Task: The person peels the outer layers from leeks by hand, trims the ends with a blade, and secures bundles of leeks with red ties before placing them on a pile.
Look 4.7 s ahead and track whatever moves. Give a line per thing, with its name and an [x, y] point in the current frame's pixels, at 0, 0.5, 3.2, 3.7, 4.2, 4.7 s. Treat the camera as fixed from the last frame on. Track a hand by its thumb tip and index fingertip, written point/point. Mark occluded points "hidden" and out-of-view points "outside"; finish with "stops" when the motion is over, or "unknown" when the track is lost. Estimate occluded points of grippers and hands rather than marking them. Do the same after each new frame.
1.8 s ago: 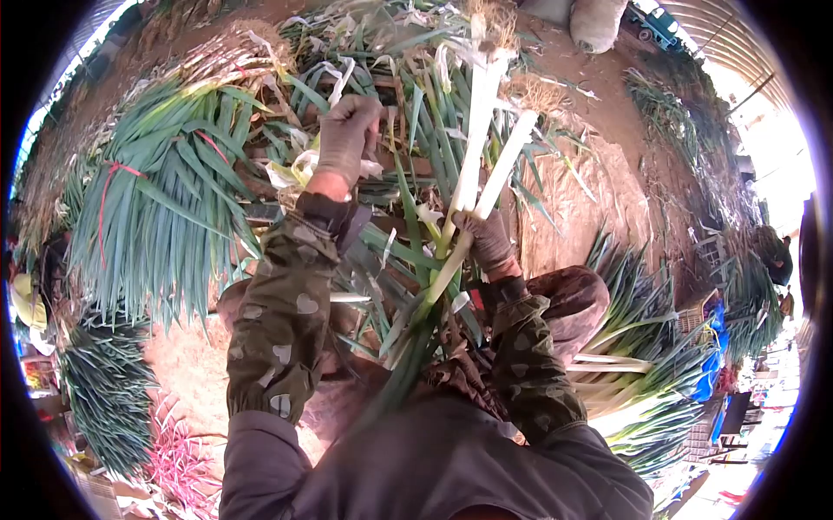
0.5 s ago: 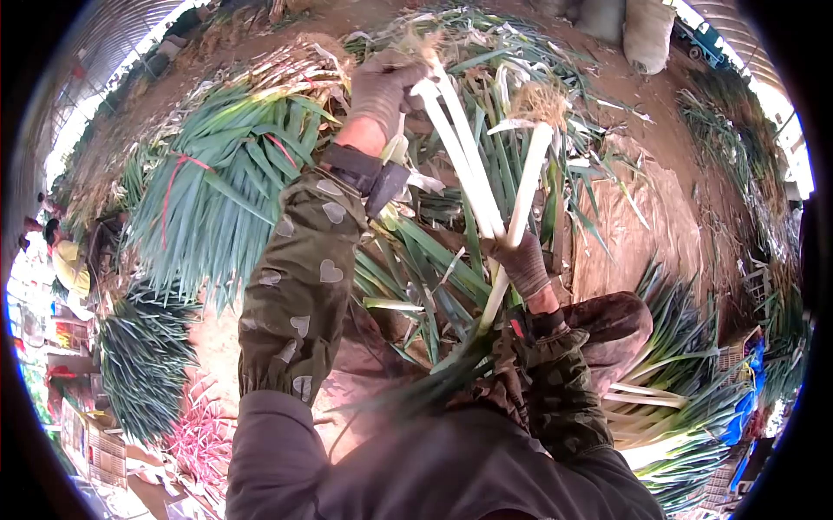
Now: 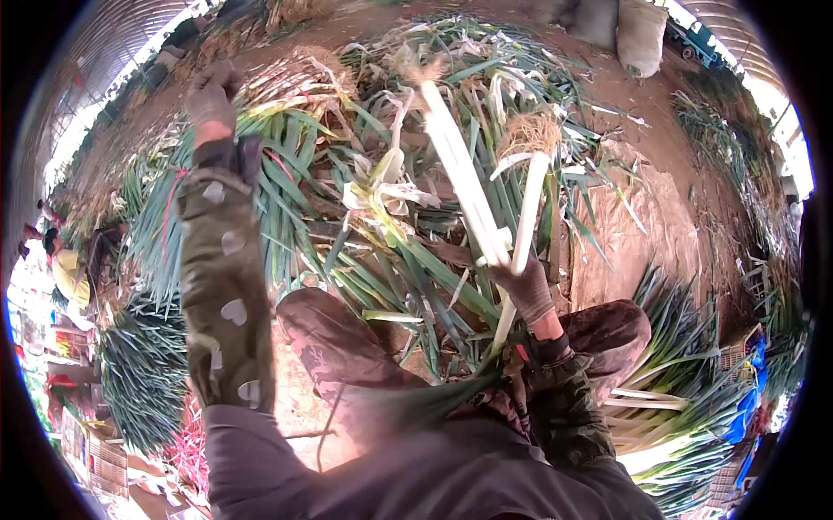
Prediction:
bunch of peeled leeks: [505, 260] [482, 258] hidden [654, 454] stops
left hand: [253, 81]/[253, 81] [405, 169]/[420, 164] unknown
right hand: [485, 270]/[499, 256] [463, 276]/[471, 256] unknown

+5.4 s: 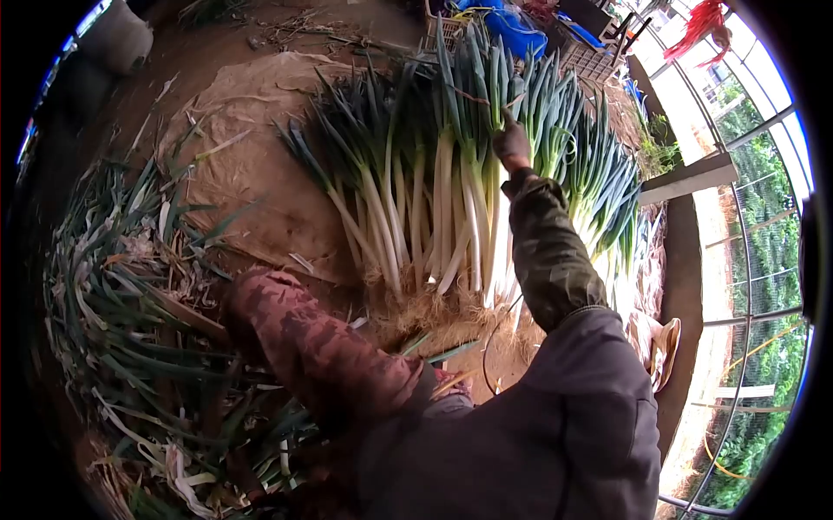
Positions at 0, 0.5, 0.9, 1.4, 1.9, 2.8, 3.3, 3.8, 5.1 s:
bunch of loose leek leaves and peelings: [176, 416] [176, 416] [176, 416] [176, 416] [191, 470] [136, 422] [128, 438] [101, 390] [79, 335]
left hand: [236, 446]/[235, 445] [231, 452]/[238, 453] [225, 457]/[232, 455] [233, 484]/[229, 481] [201, 495]/[199, 510] [147, 445]/[137, 435] [130, 448]/[132, 455] [101, 407]/[90, 395] [220, 503]/[213, 496]
right hand: [496, 130]/[499, 110] [502, 105]/[502, 105] outside [252, 239]/[257, 239] [100, 362]/[89, 323] [130, 369]/[124, 357] [107, 327]/[114, 290] [108, 391]/[104, 392] [241, 448]/[233, 424]

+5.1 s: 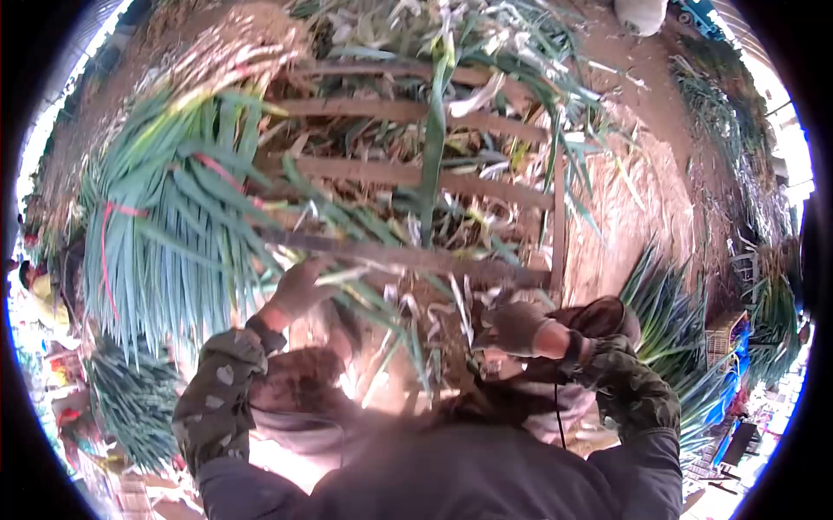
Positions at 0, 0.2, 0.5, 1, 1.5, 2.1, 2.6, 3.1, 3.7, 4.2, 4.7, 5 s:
large bundle of unpeeled leeks: [176, 188] [176, 188] [176, 188] [176, 188] [176, 188] [176, 188] [176, 188] [176, 188] [176, 188] [173, 158] [180, 195] [226, 202]
red plastic tie: [120, 209] [120, 209] [120, 209] [120, 209] [120, 209] [120, 209] [120, 209] [120, 209] [120, 209] [117, 202] [174, 220] [238, 254]
left hand: [343, 290]/[337, 267] [367, 298]/[356, 271] [442, 199]/[419, 170] [464, 117]/[460, 116] [357, 243]/[349, 235] [334, 301]/[299, 305] [394, 212]/[376, 192] [351, 296]/[343, 292] [152, 260]/[130, 240] [138, 228]/[120, 207] [232, 255]/[221, 249] [327, 316]/[321, 304]
right hand: [478, 343]/[492, 321] [446, 390]/[456, 361] [439, 419]/[443, 373] [491, 369]/[499, 329] [459, 406]/[469, 355] [447, 392]/[453, 361] [439, 374]/[449, 351] [422, 386]/[421, 355] [297, 445]/[287, 429] [337, 310]/[340, 311] [372, 314]/[367, 308] [382, 261]/[366, 250]

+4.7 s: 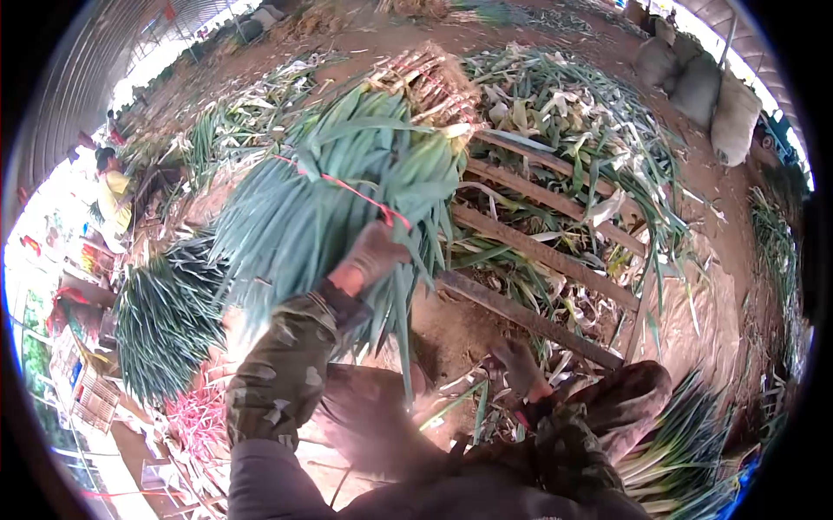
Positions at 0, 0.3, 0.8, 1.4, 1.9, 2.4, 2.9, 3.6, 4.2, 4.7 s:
large bundle of unpeeled leeks: [345, 182] [403, 211] [485, 280] [484, 287] [487, 281] [569, 309] [539, 290] [535, 300] [518, 313] [529, 313]
bundle of unpeeled leeks: hidden [406, 187] [406, 187] [406, 187] [406, 187] [406, 187] [405, 173] [410, 209] [411, 236] [414, 233]
red plastic tie: [364, 198] [431, 252] [470, 365] [471, 372] [494, 373] [549, 376] [521, 369] [517, 364] [514, 344] [519, 353]
red plastic tie: hidden hidden [409, 160] [409, 160] [409, 160] [409, 160] [403, 159] [414, 211] [421, 217] [426, 216]
thin red plastic tie: hidden hidden [557, 202] [553, 202] [548, 187] [627, 229] [606, 224] [591, 213] hidden hidden
left hand: [405, 253]/[391, 244] [480, 331]/[473, 321] [499, 445]/[498, 424] [449, 262]/[422, 264] [457, 247]/[441, 256] [556, 282]/[537, 268] [403, 188]/[368, 163] [448, 267]/[434, 243] [445, 291]/[435, 269] [276, 418]/[280, 420]
right hand: [496, 347]/[487, 344] [525, 305]/[507, 296] [551, 335]/[539, 329] [537, 334]/[522, 330] [545, 309]/[535, 308] [609, 346]/[603, 341] [593, 330]/[593, 328] [596, 330]/[596, 326] [584, 310]/[587, 307] [581, 337]/[584, 326]

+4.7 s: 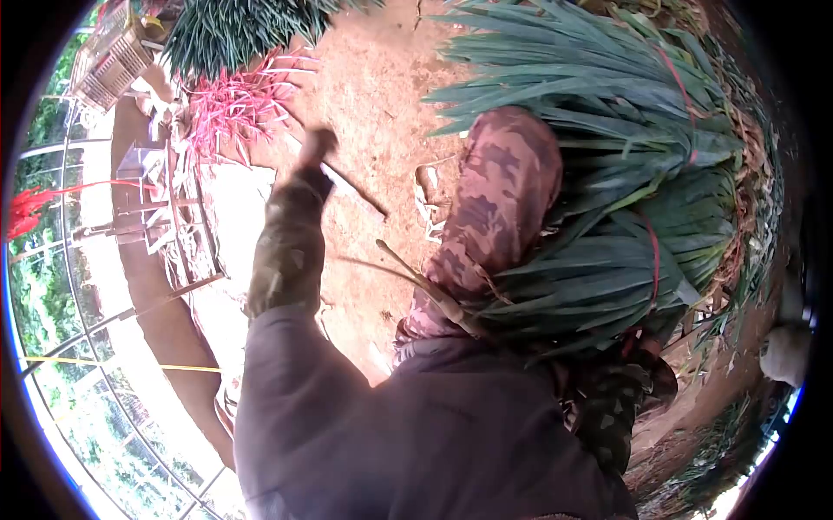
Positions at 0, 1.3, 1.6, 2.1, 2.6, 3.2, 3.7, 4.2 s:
long knife: [341, 185] [695, 135] [687, 398] [621, 393] [591, 390] [616, 375] [616, 427] [708, 371]
red plastic tie: [653, 260] [653, 260] [653, 260] [653, 260] [645, 288] [659, 286] [702, 94] [667, 195]
left hand: [340, 131]/[343, 137] [590, 276]/[595, 250] [619, 414]/[629, 390] [663, 317]/[668, 313] [668, 304]/[671, 299] [667, 306]/[665, 298] unknown
right hand: [665, 308]/[669, 303] [638, 389]/[664, 357] [639, 401]/[637, 396] [553, 457]/[554, 449] [537, 460]/[532, 453] [568, 429]/[562, 423] [578, 483]/[572, 479] [673, 401]/[671, 392]

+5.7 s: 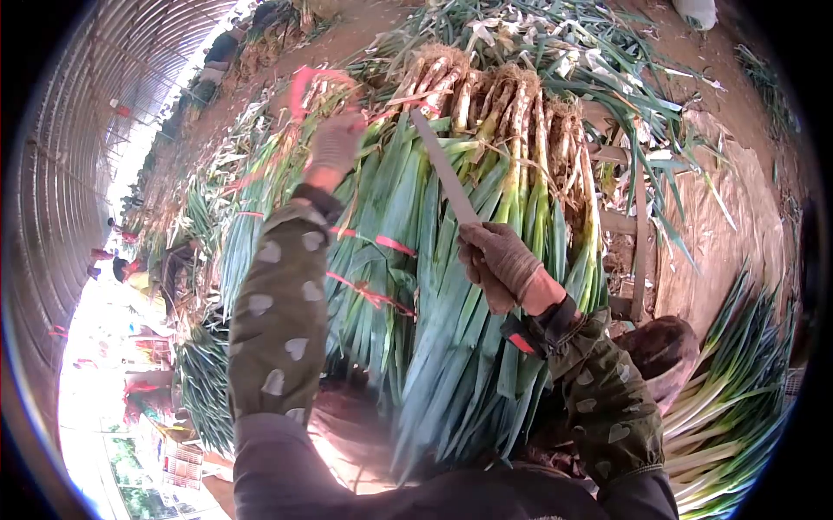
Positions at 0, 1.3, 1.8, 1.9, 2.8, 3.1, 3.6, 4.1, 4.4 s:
long knife: [446, 179] [496, 147] [471, 299] [413, 354] [352, 312] [468, 362] [357, 374] [388, 367] [370, 375]
red plastic tie: [367, 294] [375, 300] [257, 322] [290, 325] [344, 333] [321, 337] [202, 459] [359, 463] [261, 473]
red plastic tie: [384, 242] [384, 242] [384, 242] [384, 242] [337, 273] [214, 314] [174, 415] [359, 463] [261, 473]
thin red plastic tie: [310, 84] [362, 94] [187, 264] [203, 327] [255, 306] [213, 357] [156, 461] [359, 463] [261, 473]
faded red plastic tie: [404, 100] [438, 91] [154, 303] [198, 341] [263, 299] [214, 356] [156, 460] [359, 463] [261, 473]
left hand: [360, 123]/[362, 119] [366, 99]/[367, 101] [86, 299]/[88, 290] [153, 282]/[152, 270] [311, 278]/[313, 275] [155, 360]/[158, 357] [165, 471]/[160, 466] [340, 462]/[342, 457] [227, 481]/[214, 473]
right hand: [463, 222]/[463, 241] [519, 203]/[515, 214] [532, 394]/[530, 403] [473, 432]/[479, 438] [379, 343]/[388, 357] [538, 440]/[543, 449] [431, 443]/[438, 449] [452, 424]/[462, 430] [438, 434]/[446, 442]

